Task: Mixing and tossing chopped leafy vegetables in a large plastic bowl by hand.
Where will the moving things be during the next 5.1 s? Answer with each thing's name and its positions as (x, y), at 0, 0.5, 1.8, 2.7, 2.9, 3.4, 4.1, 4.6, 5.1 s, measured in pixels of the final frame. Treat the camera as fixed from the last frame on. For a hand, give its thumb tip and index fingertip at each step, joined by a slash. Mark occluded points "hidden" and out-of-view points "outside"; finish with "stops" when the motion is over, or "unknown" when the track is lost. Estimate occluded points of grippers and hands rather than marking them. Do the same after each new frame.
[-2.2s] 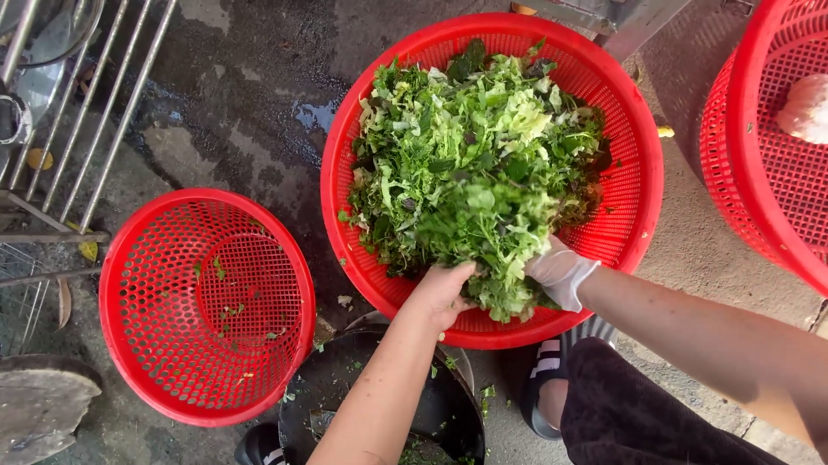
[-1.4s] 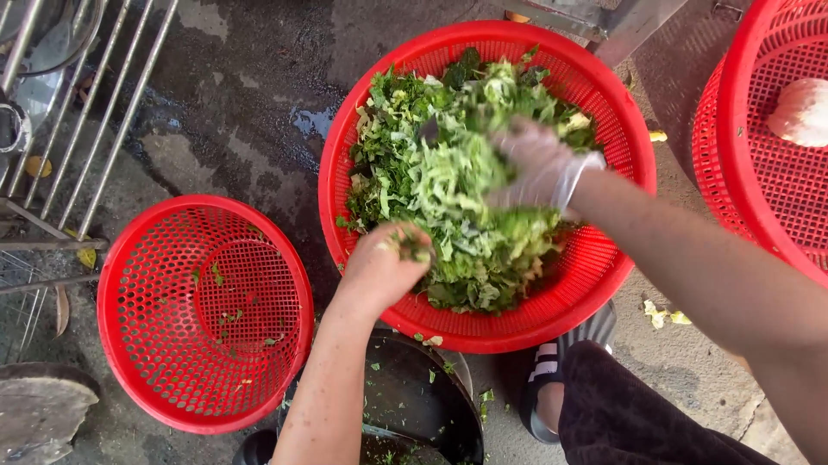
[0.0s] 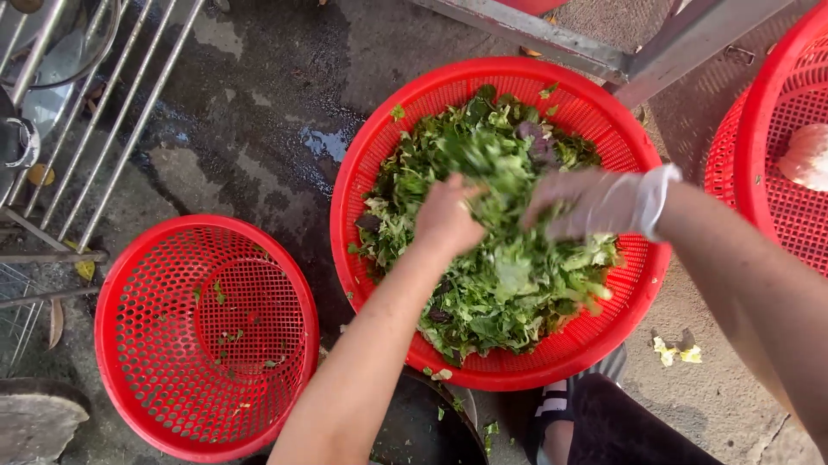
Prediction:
chopped leafy greens: (486, 222) (487, 227) (500, 237) (505, 231) (501, 229) (501, 239) (499, 237) (502, 230) (504, 245)
left hand: (474, 238)/(478, 201) (417, 249)/(414, 206) (481, 360)/(509, 340) (466, 232)/(466, 193) (442, 169)/(409, 153) (480, 163)/(431, 152) (475, 242)/(467, 216) (427, 208)/(408, 192) (476, 141)/(438, 153)
right hand: (539, 231)/(517, 213) (491, 205)/(467, 170) (543, 270)/(508, 229) (537, 208)/(528, 146) (526, 139)/(558, 109) (481, 170)/(508, 132) (554, 184)/(560, 183) (524, 203)/(515, 160) (468, 156)/(503, 132)

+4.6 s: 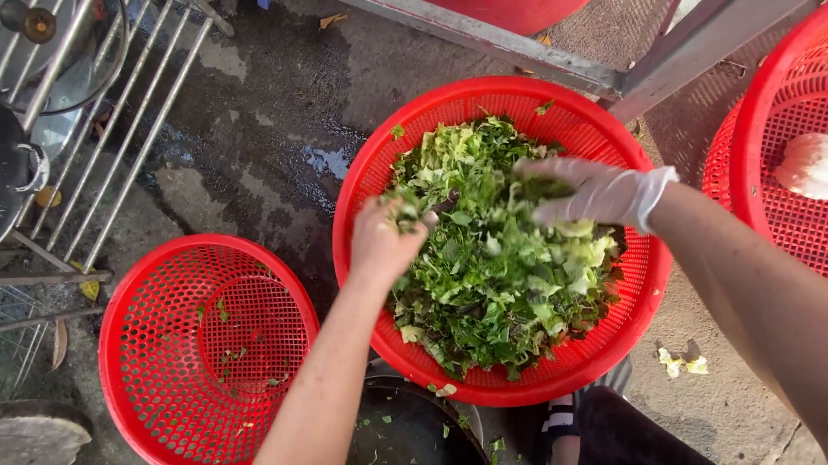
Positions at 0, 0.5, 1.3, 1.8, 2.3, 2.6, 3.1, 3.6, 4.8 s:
chopped leafy greens: (502, 245) (504, 259) (499, 258) (497, 259) (493, 256) (497, 262) (488, 256) (485, 251) (483, 244)
left hand: (428, 226)/(409, 210) (474, 159)/(437, 170) (485, 315)/(494, 274) (436, 247)/(403, 208) (459, 222)/(418, 226) (462, 238)/(426, 212) (424, 264)/(410, 223) (466, 265)/(426, 260) (484, 307)/(427, 302)
right hand: (522, 219)/(513, 176) (467, 173)/(500, 148) (624, 247)/(577, 245) (524, 245)/(529, 191) (490, 220)/(525, 199) (488, 251)/(509, 198) (517, 285)/(510, 238) (508, 272)/(537, 222) (514, 307)/(554, 268)

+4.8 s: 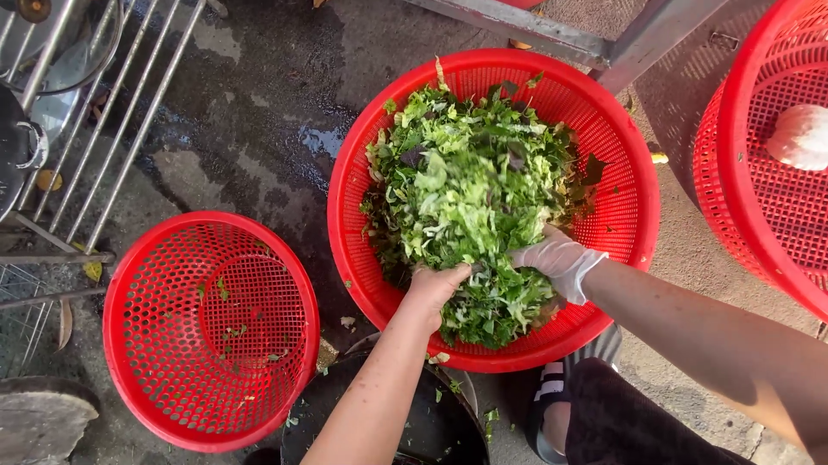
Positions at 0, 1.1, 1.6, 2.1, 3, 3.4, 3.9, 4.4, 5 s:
chopped leafy greens: (475, 211) (478, 202) (476, 202) (471, 187) (468, 200) (471, 211) (476, 210) (487, 221) (485, 218)
left hand: (475, 270)/(421, 271) (469, 271)/(449, 293) (472, 276)/(427, 277) (461, 215)/(430, 210) (457, 281)/(472, 246) (419, 208)/(393, 177) (406, 172)/(380, 157) (478, 204)/(420, 192) (412, 199)/(386, 182)
right hand: (504, 270)/(544, 235) (495, 267)/(522, 272) (488, 289)/(500, 242) (527, 196)/(524, 150) (488, 221)/(465, 181) (455, 127)/(462, 88) (496, 200)/(472, 197) (505, 220)/(493, 176) (560, 149)/(540, 123)

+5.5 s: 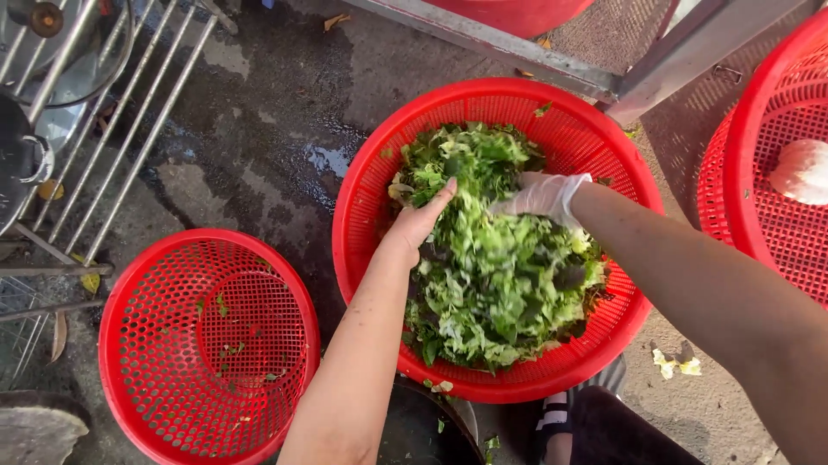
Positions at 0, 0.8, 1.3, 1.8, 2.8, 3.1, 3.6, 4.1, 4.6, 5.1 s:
chopped leafy greens: (495, 245) (491, 239) (486, 243) (485, 233) (481, 220) (482, 221) (478, 223) (475, 226) (482, 227) (489, 232)
left hand: (464, 177)/(417, 207) (471, 323)/(456, 274) (433, 252)/(386, 259) (476, 256)/(427, 222) (470, 286)/(421, 253) (466, 252)/(405, 208) (439, 249)/(430, 237) (469, 291)/(464, 276) (456, 218)/(455, 214) (478, 205)/(468, 207)
right hand: (483, 213)/(513, 185) (522, 298)/(513, 280) (549, 228)/(579, 222) (512, 266)/(543, 197) (534, 244)/(558, 200) (556, 231)/(561, 156) (500, 319)/(463, 281) (534, 227)/(530, 187) (498, 205)/(487, 196) (496, 207)/(489, 191)

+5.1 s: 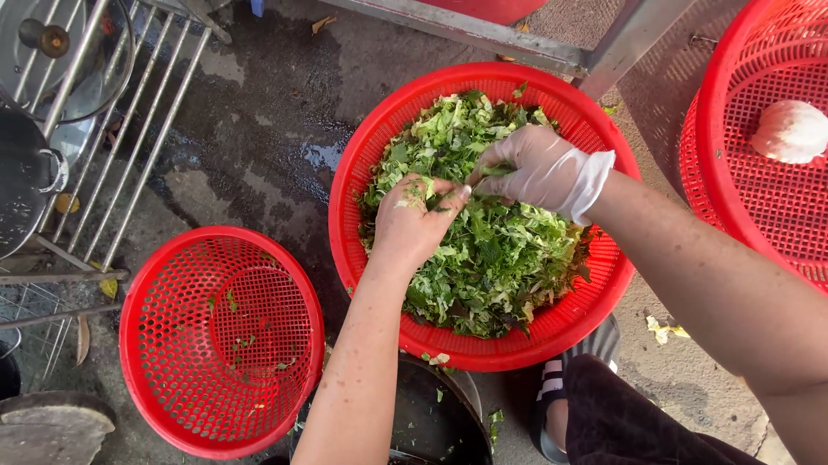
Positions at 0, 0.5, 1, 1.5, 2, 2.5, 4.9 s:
left hand: (462, 189)/(455, 192) (466, 198)/(462, 197) (413, 238)/(409, 236) (444, 222)/(437, 216) (428, 240)/(428, 230) (398, 231)/(465, 214) unknown
right hand: (482, 190)/(474, 175) (496, 187)/(481, 177) (538, 189)/(530, 180) (472, 204)/(461, 193) (561, 252)/(530, 216) (497, 246)/(490, 236) unknown

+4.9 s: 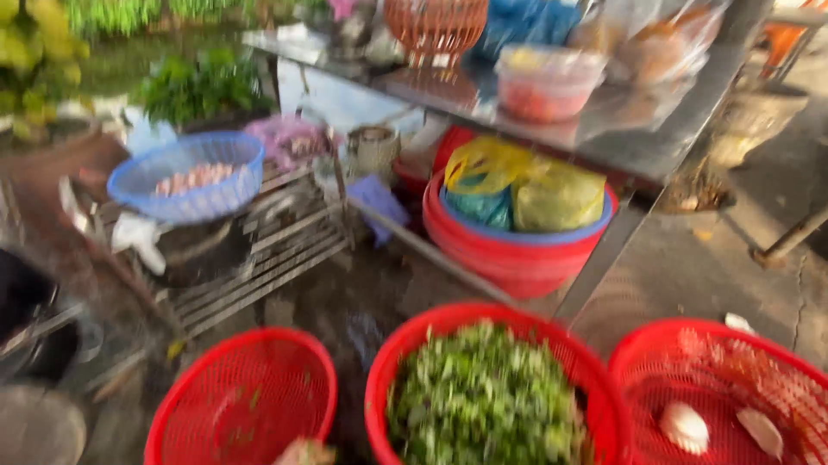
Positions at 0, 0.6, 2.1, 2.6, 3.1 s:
chopped leafy greens: (485, 403) (523, 363) (218, 400) (229, 384) (239, 370)
large red plastic colander: (495, 407) (532, 360) (215, 396) (220, 382) (223, 369)

